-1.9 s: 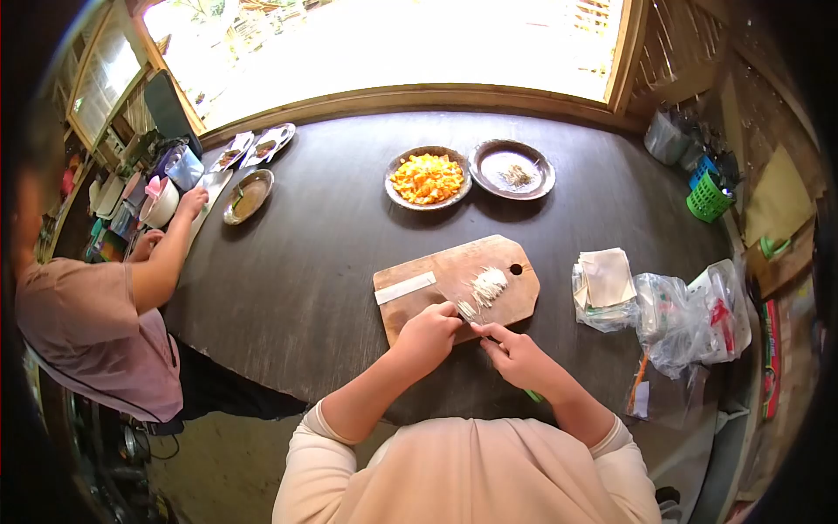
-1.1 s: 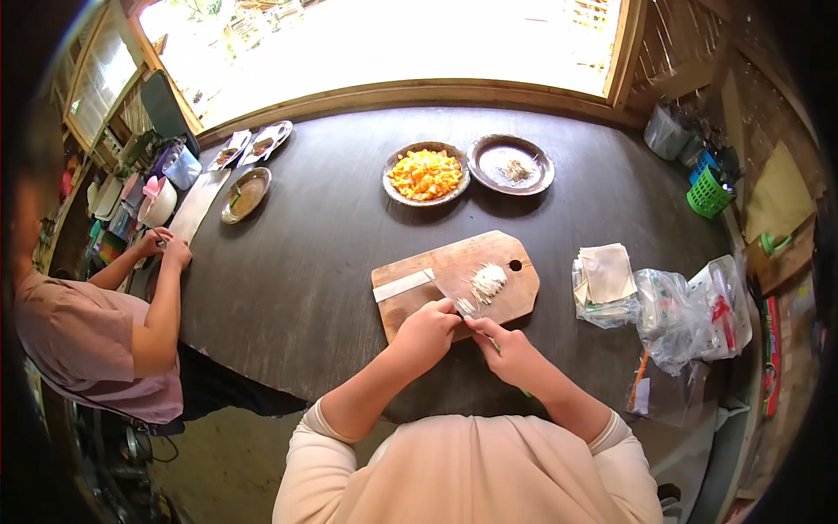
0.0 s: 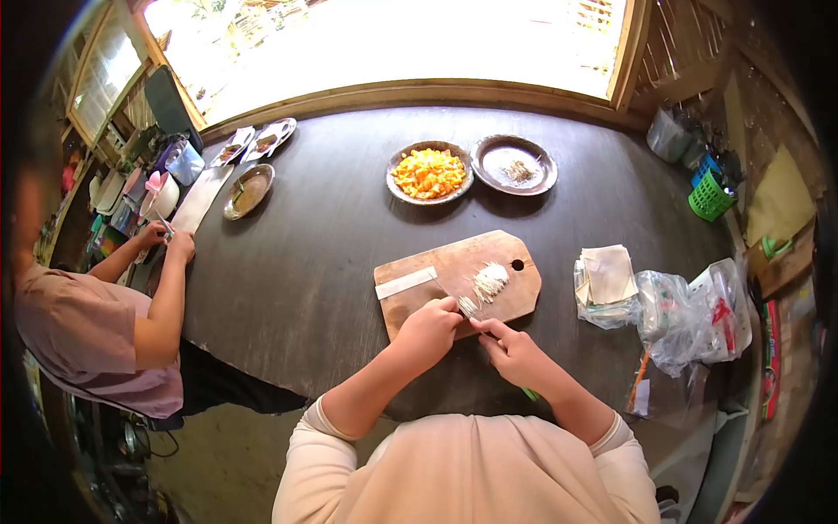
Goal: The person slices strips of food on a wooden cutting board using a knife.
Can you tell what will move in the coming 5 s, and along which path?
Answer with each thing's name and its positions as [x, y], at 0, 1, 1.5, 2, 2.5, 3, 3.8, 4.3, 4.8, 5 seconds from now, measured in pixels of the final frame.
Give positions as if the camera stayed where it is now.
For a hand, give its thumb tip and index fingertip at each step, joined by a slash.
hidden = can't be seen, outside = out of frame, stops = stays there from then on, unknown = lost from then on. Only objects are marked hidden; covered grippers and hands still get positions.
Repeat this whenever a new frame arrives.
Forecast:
left hand: [452, 325]/[460, 321] [451, 325]/[459, 321] [449, 326]/[457, 322] [451, 325]/[456, 322] [450, 326]/[456, 324] [450, 326]/[456, 323] [438, 336]/[456, 321] [440, 336]/[456, 321] [449, 330]/[458, 318] [451, 327]/[459, 315]
right hand: [483, 335]/[473, 317] [485, 340]/[474, 324] [486, 341]/[472, 328] [484, 340]/[473, 325] [481, 341]/[471, 326] [488, 341]/[478, 317] [496, 338]/[490, 317] stops

